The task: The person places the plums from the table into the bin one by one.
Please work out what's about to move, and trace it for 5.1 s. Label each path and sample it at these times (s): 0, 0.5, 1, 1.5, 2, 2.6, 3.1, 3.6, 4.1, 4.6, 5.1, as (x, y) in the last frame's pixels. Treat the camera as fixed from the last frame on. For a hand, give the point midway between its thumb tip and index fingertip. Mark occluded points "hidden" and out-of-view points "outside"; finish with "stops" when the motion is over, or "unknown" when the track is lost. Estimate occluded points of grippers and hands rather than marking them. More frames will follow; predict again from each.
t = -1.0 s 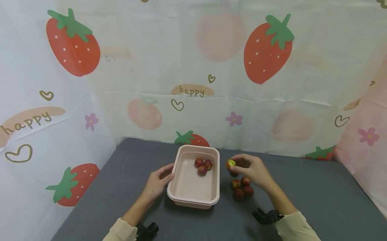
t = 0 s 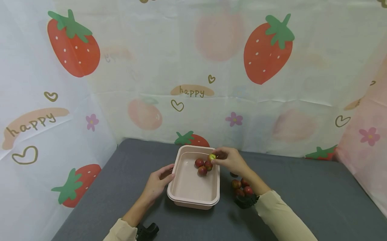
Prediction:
yellow-green and red plum: (212, 158) (209, 160) (208, 161) (207, 164) (205, 200) stops
right hand: (208, 155) (205, 157) (204, 159) (203, 161) (204, 162) (215, 159) (231, 169) (240, 179) (241, 185) stops

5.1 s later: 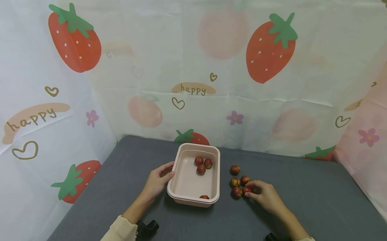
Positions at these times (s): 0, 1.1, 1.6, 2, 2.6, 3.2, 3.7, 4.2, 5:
red plum: (247, 191) (248, 190) (250, 179) (249, 174) (244, 168) (232, 164) (218, 166) (208, 171) (193, 181)
right hand: (239, 186) (241, 183) (243, 174) (242, 169) (237, 163) (225, 161) (213, 162) (202, 167) (190, 175)

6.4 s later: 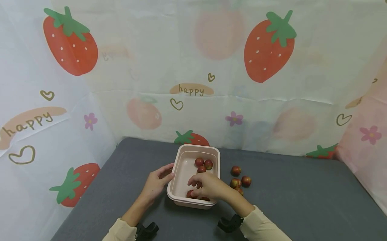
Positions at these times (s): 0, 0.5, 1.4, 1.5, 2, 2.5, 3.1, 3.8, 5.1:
dark red plum: (239, 191) (239, 191) (239, 191) (239, 191) (237, 193) (236, 195) (236, 194) (240, 186) (217, 166)
right hand: (188, 185) (190, 180) (227, 179) (230, 180) (231, 186) (229, 188) (229, 188) (234, 180) (212, 162)

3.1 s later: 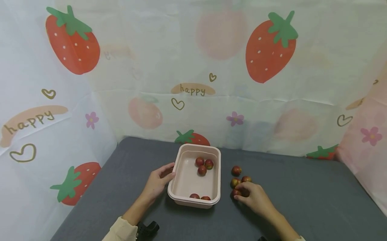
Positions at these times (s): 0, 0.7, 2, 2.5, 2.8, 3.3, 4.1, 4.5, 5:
dark red plum: (236, 194) (241, 186) (218, 166) (210, 166) (207, 166) (203, 167) (199, 171) (197, 174) (198, 176)
right hand: (229, 188) (234, 180) (212, 162) (206, 162) (202, 163) (199, 163) (195, 167) (193, 170) (193, 172)

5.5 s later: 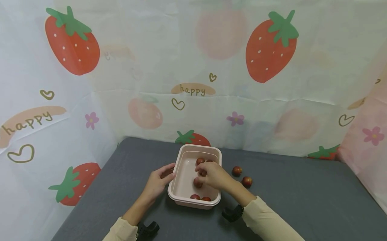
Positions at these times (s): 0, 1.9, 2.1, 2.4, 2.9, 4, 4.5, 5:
red-orange plum: (247, 182) (246, 182) (246, 182) (246, 182) (246, 181) (245, 176) (238, 167) (234, 165)
right hand: (193, 172) (240, 175) (240, 176) (239, 176) (239, 176) (238, 171) (232, 163) (228, 161)

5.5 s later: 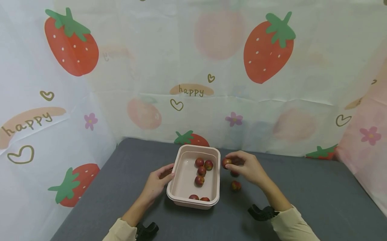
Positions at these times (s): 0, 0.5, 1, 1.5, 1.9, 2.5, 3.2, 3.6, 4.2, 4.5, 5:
red-orange plum: (227, 163) (218, 164) (208, 169) (201, 174) (197, 179) (196, 185) (196, 189) stops
right hand: (221, 159) (212, 160) (203, 165) (197, 170) (194, 175) (192, 181) (194, 176) (207, 166) (227, 173) (230, 177) (229, 180)

